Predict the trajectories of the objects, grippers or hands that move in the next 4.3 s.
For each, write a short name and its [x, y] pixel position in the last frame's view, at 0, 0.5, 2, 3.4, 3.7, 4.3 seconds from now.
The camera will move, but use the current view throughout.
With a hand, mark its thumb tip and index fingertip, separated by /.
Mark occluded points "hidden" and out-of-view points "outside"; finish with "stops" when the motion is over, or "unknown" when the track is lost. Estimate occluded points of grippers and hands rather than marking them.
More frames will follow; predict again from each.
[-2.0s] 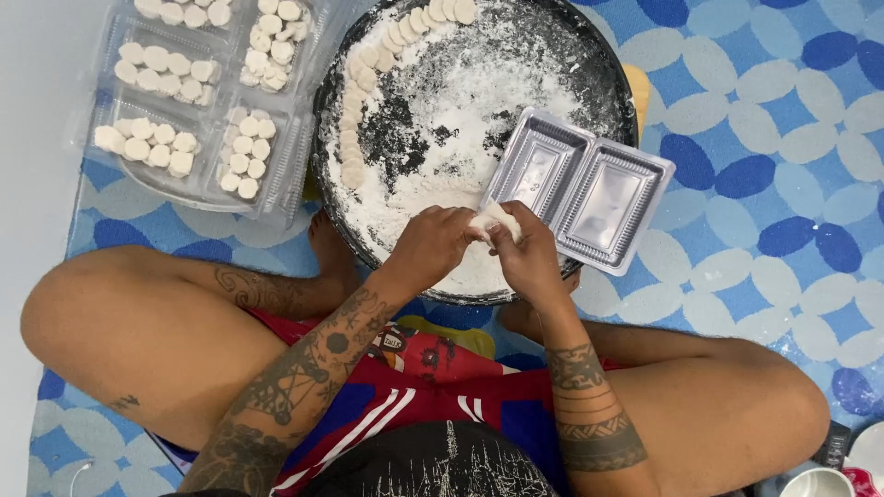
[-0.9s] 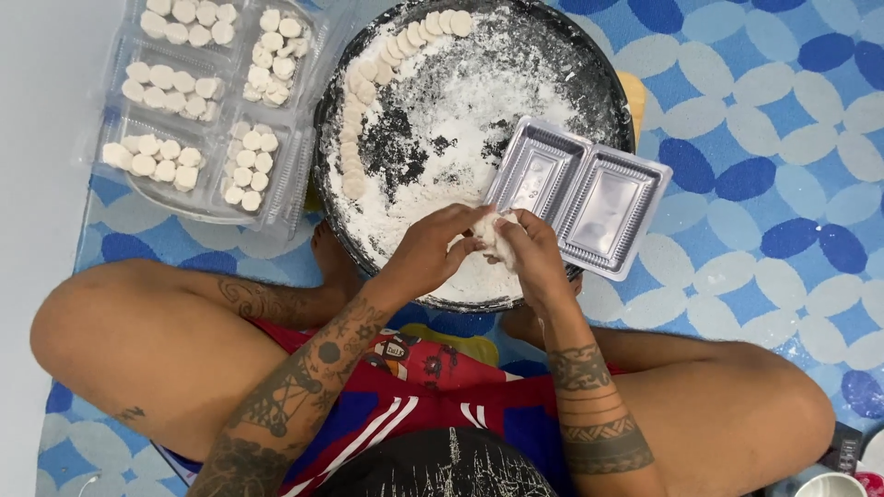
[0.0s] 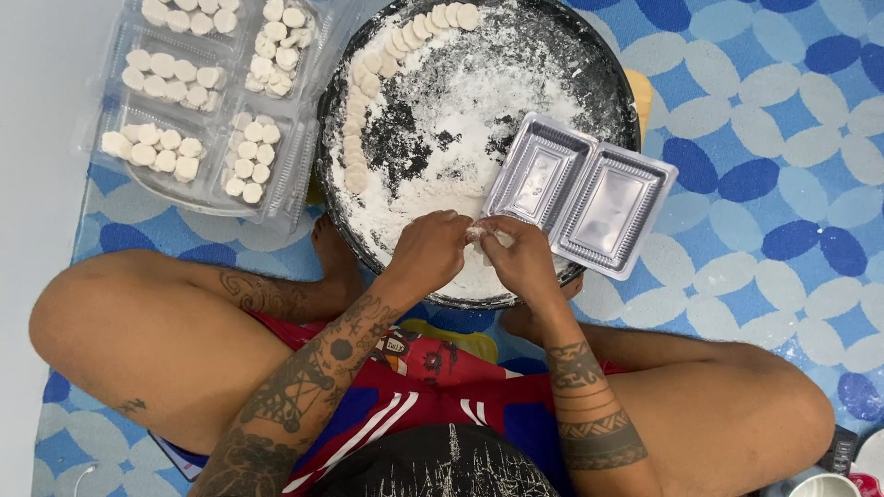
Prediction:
large white dough lump: [490, 237] [480, 229] [473, 267] stops
left hand: [460, 233]/[463, 242] [463, 233]/[467, 225] [462, 219]/[479, 209] [480, 226]/[480, 204] [471, 222]/[475, 216] [468, 215]/[471, 207]
right hand: [484, 239]/[479, 230] [487, 241]/[474, 229] [492, 220]/[493, 213] [503, 209]/[489, 214] [483, 218]/[481, 219] [474, 214]/[480, 197]

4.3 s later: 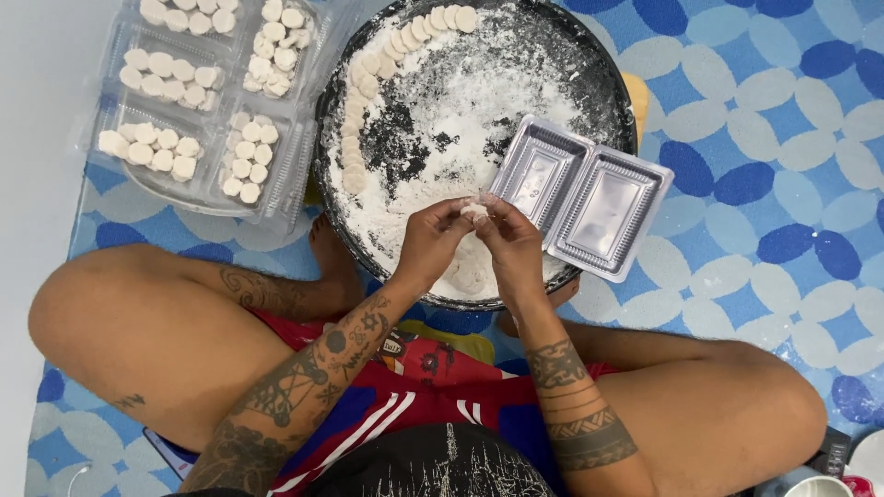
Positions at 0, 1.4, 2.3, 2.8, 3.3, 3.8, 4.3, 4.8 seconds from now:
right hand: [475, 215]/[482, 198] [482, 221]/[490, 211] [485, 216]/[490, 209] [478, 220]/[485, 210] [485, 219]/[492, 215] [485, 212]/[491, 213] [483, 216]/[485, 213] [479, 215]/[493, 207]

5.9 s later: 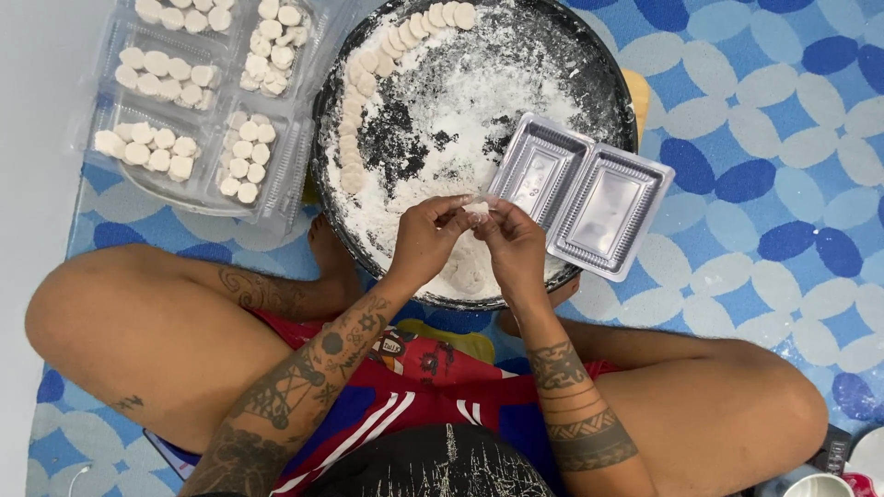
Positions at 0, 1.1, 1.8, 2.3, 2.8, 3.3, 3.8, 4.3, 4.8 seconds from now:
large white dough lump: [468, 266] [468, 266] [468, 266] [468, 266] [470, 270] [466, 249] [465, 241] [463, 245] [467, 250]
small white dough disc: [477, 208] [471, 211] [464, 218] [428, 211] [393, 205] [360, 200] stops
left hand: [475, 216]/[470, 204] [464, 214]/[464, 204] [456, 219]/[455, 209] [357, 195]/[357, 182] [365, 195]/[358, 179] [461, 266]/[469, 233] [459, 239]/[460, 231] [455, 238]/[462, 232] [454, 248]/[461, 252]
right hand: [481, 214]/[484, 202] [473, 219]/[476, 217] [488, 216]/[476, 214] [467, 232]/[466, 222] [464, 289]/[472, 251] [477, 265]/[479, 245] [456, 264]/[470, 233] [464, 262]/[477, 260] [468, 261]/[483, 270]

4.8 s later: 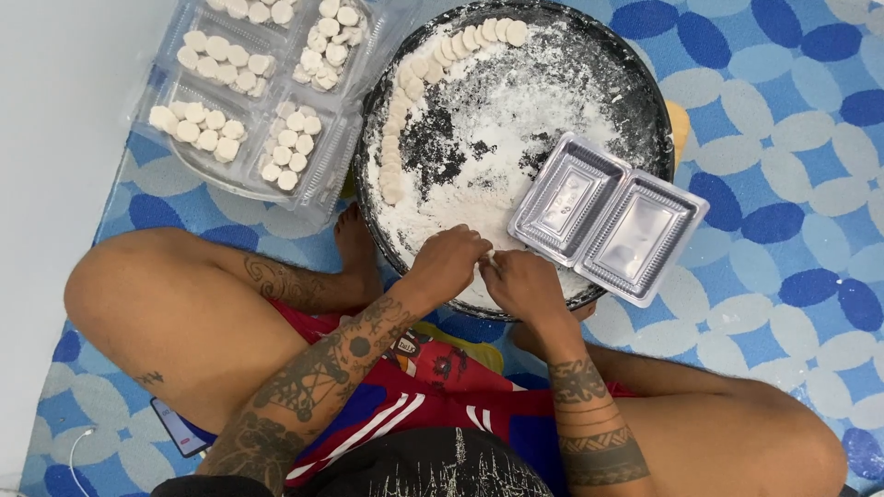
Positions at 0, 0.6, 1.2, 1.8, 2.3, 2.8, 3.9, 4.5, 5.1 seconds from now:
large white dough lump: [489, 257] [484, 253] [486, 253] [479, 238] [474, 242] [482, 242] [500, 255] stops
small white dough disc: hidden hidden hidden [466, 221] [418, 183] hidden [494, 211] [524, 222] [525, 225]
left hand: [475, 254]/[481, 259] [467, 242]/[482, 244] [473, 242]/[485, 235] [468, 218]/[472, 221] [422, 182]/[422, 177] [441, 218]/[433, 233] [494, 217]/[494, 199] [514, 227]/[525, 215] [516, 227]/[520, 225]
right hand: [488, 268]/[500, 278] [485, 265]/[487, 268] [488, 252]/[492, 266] [480, 239]/[478, 243] [468, 260]/[480, 234] [490, 245]/[483, 237] [495, 239]/[503, 225] [521, 233]/[529, 217] [525, 232]/[528, 224]

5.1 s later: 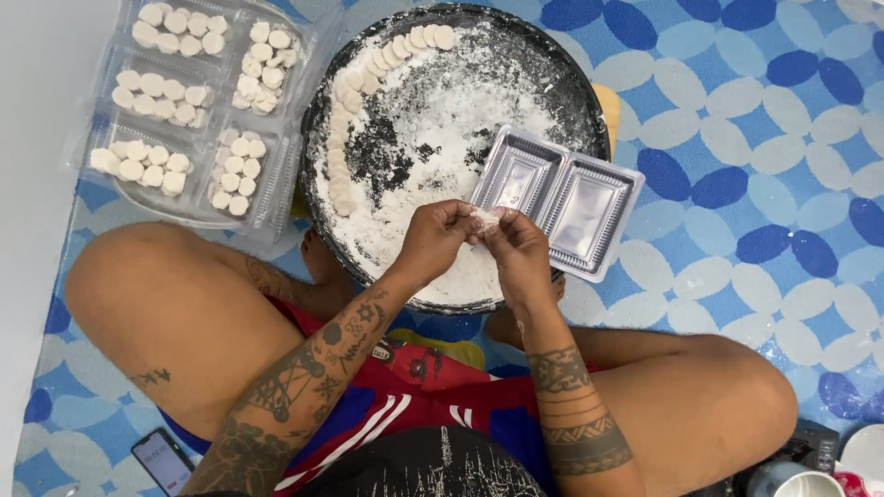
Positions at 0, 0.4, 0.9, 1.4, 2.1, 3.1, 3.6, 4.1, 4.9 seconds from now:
small white dough disc: [485, 218] [479, 210] [480, 219] [482, 207] [481, 215] [466, 207] [476, 210] stops
left hand: [477, 221]/[481, 219] [473, 218]/[472, 210] [474, 229]/[471, 216] [466, 211]/[471, 201] [473, 222]/[483, 204] [461, 213]/[464, 206] [482, 224]/[474, 203] [466, 214]/[469, 209] [469, 217]/[474, 215]

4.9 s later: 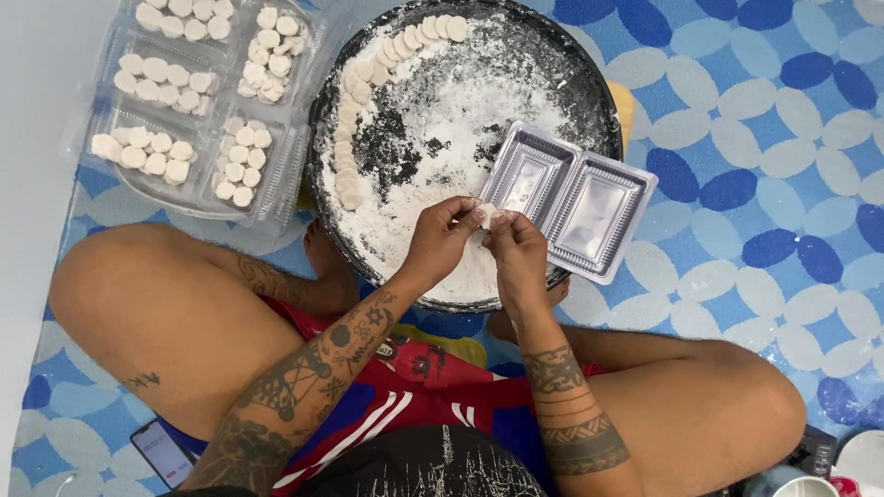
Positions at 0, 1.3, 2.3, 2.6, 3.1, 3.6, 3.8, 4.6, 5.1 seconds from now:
large white dough lump: [478, 248] [478, 248] [450, 240] [447, 240] [467, 232] [482, 228] [491, 225] [482, 237] [474, 242]
small white dough disc: [488, 215] [476, 212] hidden hidden hidden [358, 209] stops
left hand: [479, 214]/[484, 212] [465, 218]/[469, 211] [362, 202]/[352, 205] [364, 193]/[354, 197] [393, 220]/[393, 193] [468, 239]/[475, 210] [472, 241]/[475, 209] [455, 240]/[469, 228] [458, 227]/[459, 222]
right hand: [503, 216]/[491, 220] [484, 213]/[489, 214] [442, 259]/[457, 231] [444, 263]/[458, 231] [469, 240]/[467, 230] [470, 235]/[477, 218] [480, 227]/[485, 215] [460, 233]/[477, 240] [475, 238]/[474, 225]

